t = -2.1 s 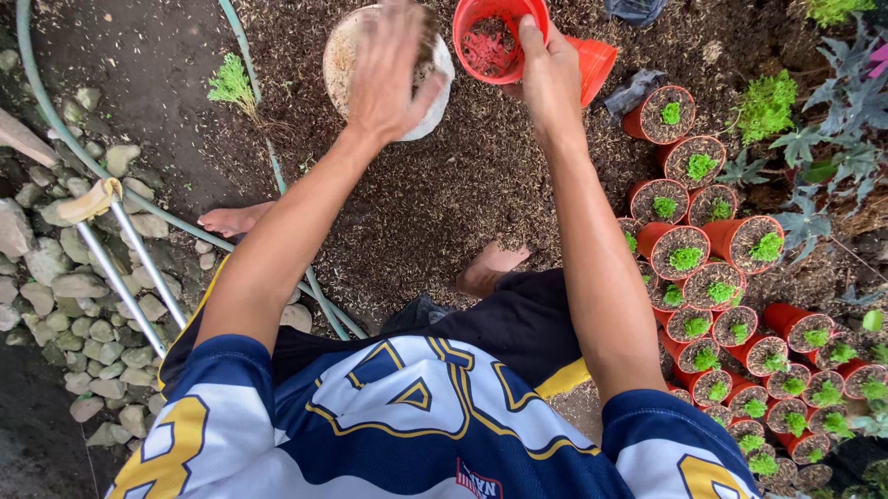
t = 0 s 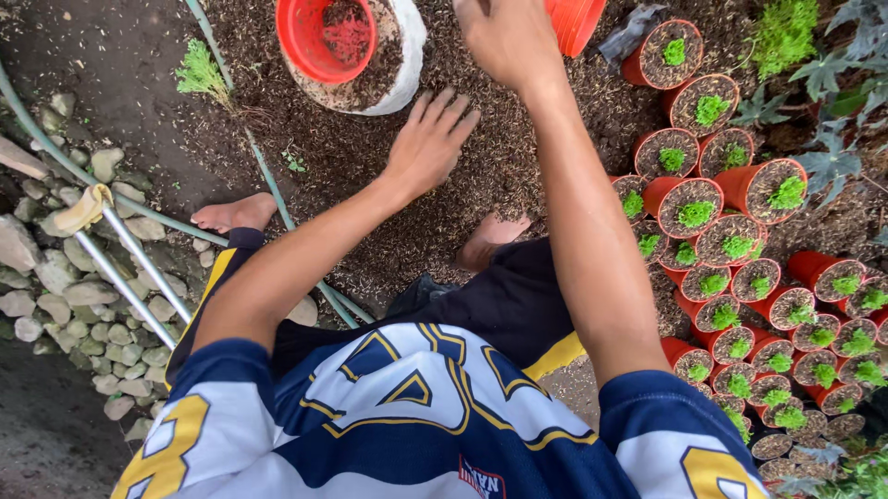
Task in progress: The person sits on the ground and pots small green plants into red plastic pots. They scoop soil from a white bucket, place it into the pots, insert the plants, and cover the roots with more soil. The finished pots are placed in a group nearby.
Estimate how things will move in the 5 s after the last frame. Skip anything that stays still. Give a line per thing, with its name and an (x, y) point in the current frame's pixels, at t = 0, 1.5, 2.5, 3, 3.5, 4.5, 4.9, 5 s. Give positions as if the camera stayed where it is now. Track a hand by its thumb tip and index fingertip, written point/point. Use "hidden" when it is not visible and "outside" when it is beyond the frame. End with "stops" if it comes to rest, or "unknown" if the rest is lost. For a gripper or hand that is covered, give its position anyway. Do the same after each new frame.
red plastic pot: (327, 33) (349, 18) (349, 28) (336, 22) (310, 17) (318, 17) stops
small green plant with roots: (204, 73) (204, 73) (204, 73) (204, 73) (202, 72) (148, 14) (310, 26) (347, 35)
left hand: (460, 147)/(487, 98) (359, 48)/outside (349, 33)/(358, 25) (371, 27)/(365, 20) (166, 53)/(166, 58) (189, 25)/(181, 24) (318, 96)/(297, 84) (340, 105)/(317, 83)
right hand: outside (380, 16)/(382, 2) (397, 7)/outside outside outside outside (331, 115)/(347, 57) (330, 121)/(347, 73)

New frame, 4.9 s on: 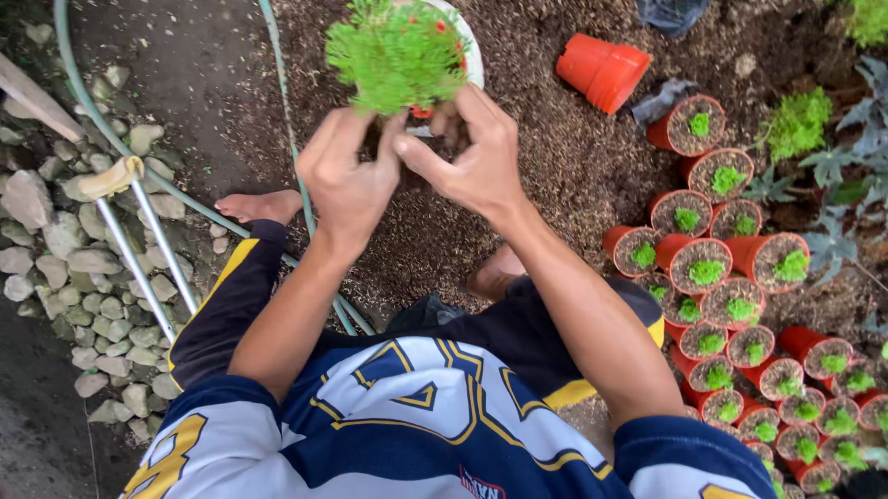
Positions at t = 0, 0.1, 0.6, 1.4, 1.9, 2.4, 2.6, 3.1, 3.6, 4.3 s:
small green plant with roots: (397, 58) (431, 73) (438, 82) (409, 99) (409, 117) (420, 101) (431, 99) (449, 83) (463, 81) (466, 55)
left hand: (392, 119)/(377, 105) (410, 130)/(396, 108) (412, 138)/(403, 117) (416, 144)/(404, 141) (413, 149)/(406, 127) (413, 138)/(410, 129) (425, 138)/(420, 135) (421, 124)/(430, 115) (427, 125)/(428, 115) (373, 96)/(380, 76)
right hand: (402, 138)/(426, 90) (400, 143)/(422, 103) (421, 126)/(413, 118) (403, 145)/(407, 121) (407, 152)/(403, 130) (401, 142)/(407, 110) (415, 132)/(414, 101) (422, 111)/(425, 95) (429, 99)/(432, 95) (499, 45)/(496, 55)

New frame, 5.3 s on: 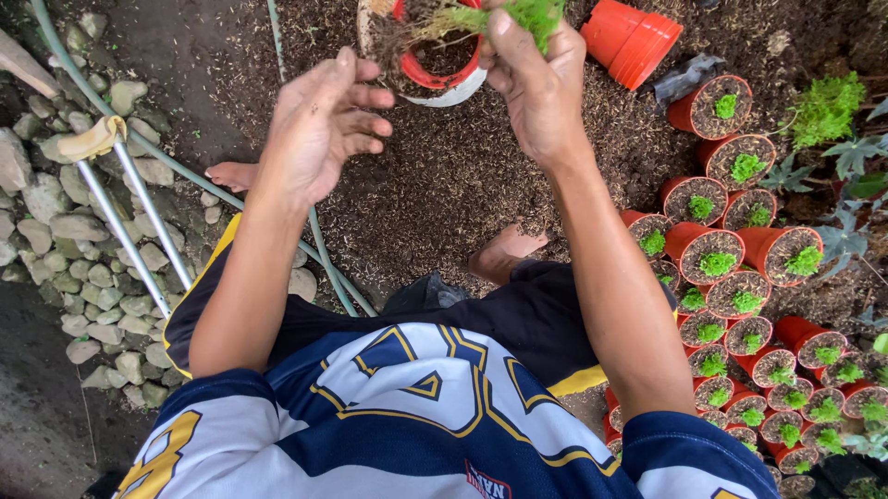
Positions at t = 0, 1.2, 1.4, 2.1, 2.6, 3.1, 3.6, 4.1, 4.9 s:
small green plant with roots: (499, 18) (458, 50) (452, 55) (444, 57) (443, 58) (442, 52) (440, 44) (439, 47) (443, 39)
left hand: (348, 58)/(370, 69) (414, 36)/(441, 4) (418, 25)/(429, 14) unknown
right hand: (500, 26)/(491, 26) (461, 66)/(456, 20) (464, 76)/(455, 22) (464, 78)/(449, 22) (460, 79)/(453, 27) (459, 73)/(454, 19) (467, 59)/(453, 13) (467, 62)/(455, 19) (450, 59)/(451, 11)

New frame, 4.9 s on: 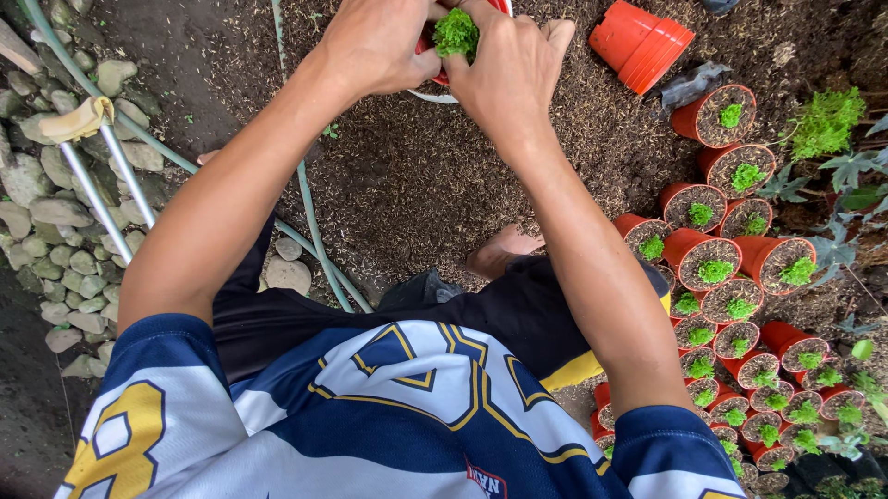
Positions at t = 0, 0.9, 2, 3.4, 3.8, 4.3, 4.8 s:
red plastic pot: (457, 37) (452, 40) (452, 39) (457, 9) (456, 15) (454, 34) (454, 34)
small green plant with roots: (455, 35) (452, 26) (451, 23) (455, 7) (454, 11) (457, 21) (455, 20)
left hand: (426, 58)/(437, 28) (428, 39)/(432, 11) (520, 143)/(548, 112) (427, 102)/(404, 15) (444, 127)/(444, 52) (478, 183)/(494, 145) (484, 192)/(495, 184)
right hand: (462, 56)/(465, 6) (479, 45)/(466, 7) (458, 42)/(475, 20) (468, 35)/(483, 4) (468, 34)/(482, 5) (472, 35)/(484, 9) (466, 45)/(486, 10)

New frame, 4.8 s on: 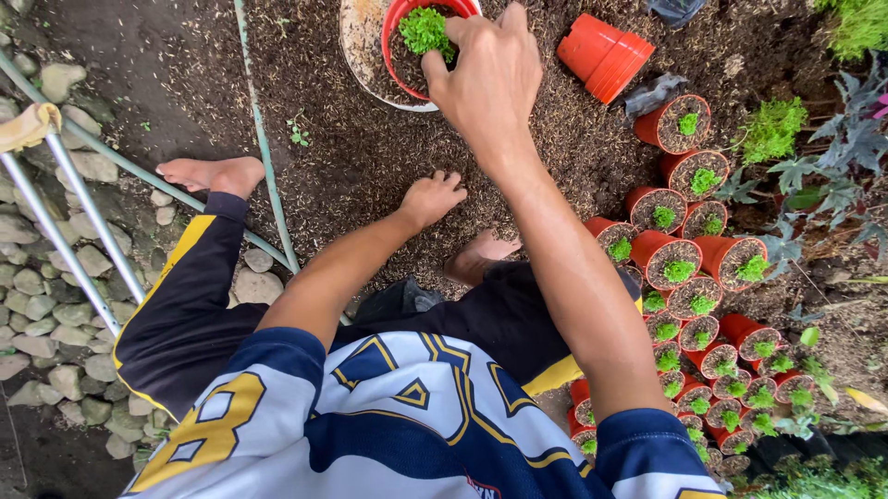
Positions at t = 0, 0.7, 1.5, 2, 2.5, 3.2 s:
small green plant with roots: (426, 32) (418, 44) (413, 47) (418, 46) (422, 45) (431, 29)
left hand: (458, 198)/(468, 190) (361, 27)/outside unknown
right hand: (438, 57)/(456, 24) (436, 61)/(437, 27) (435, 65)/(441, 42) (438, 64)/(443, 45) (443, 59)/(446, 28) (440, 55)/(451, 8)

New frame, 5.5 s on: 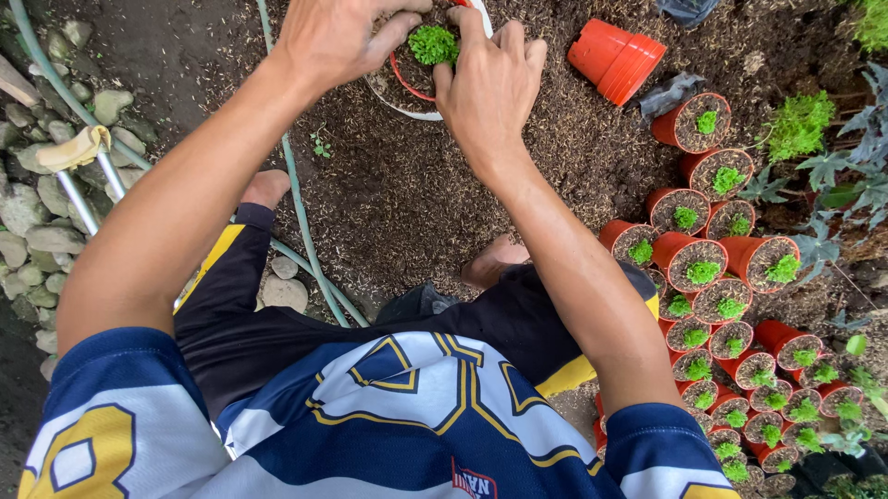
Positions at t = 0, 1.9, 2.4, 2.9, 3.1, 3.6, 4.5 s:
left hand: (409, 23)/(415, 5) (366, 24)/outside (429, 10)/outside (411, 16)/outside (387, 28)/(423, 2) (380, 53)/outside (407, 48)/(409, 31)

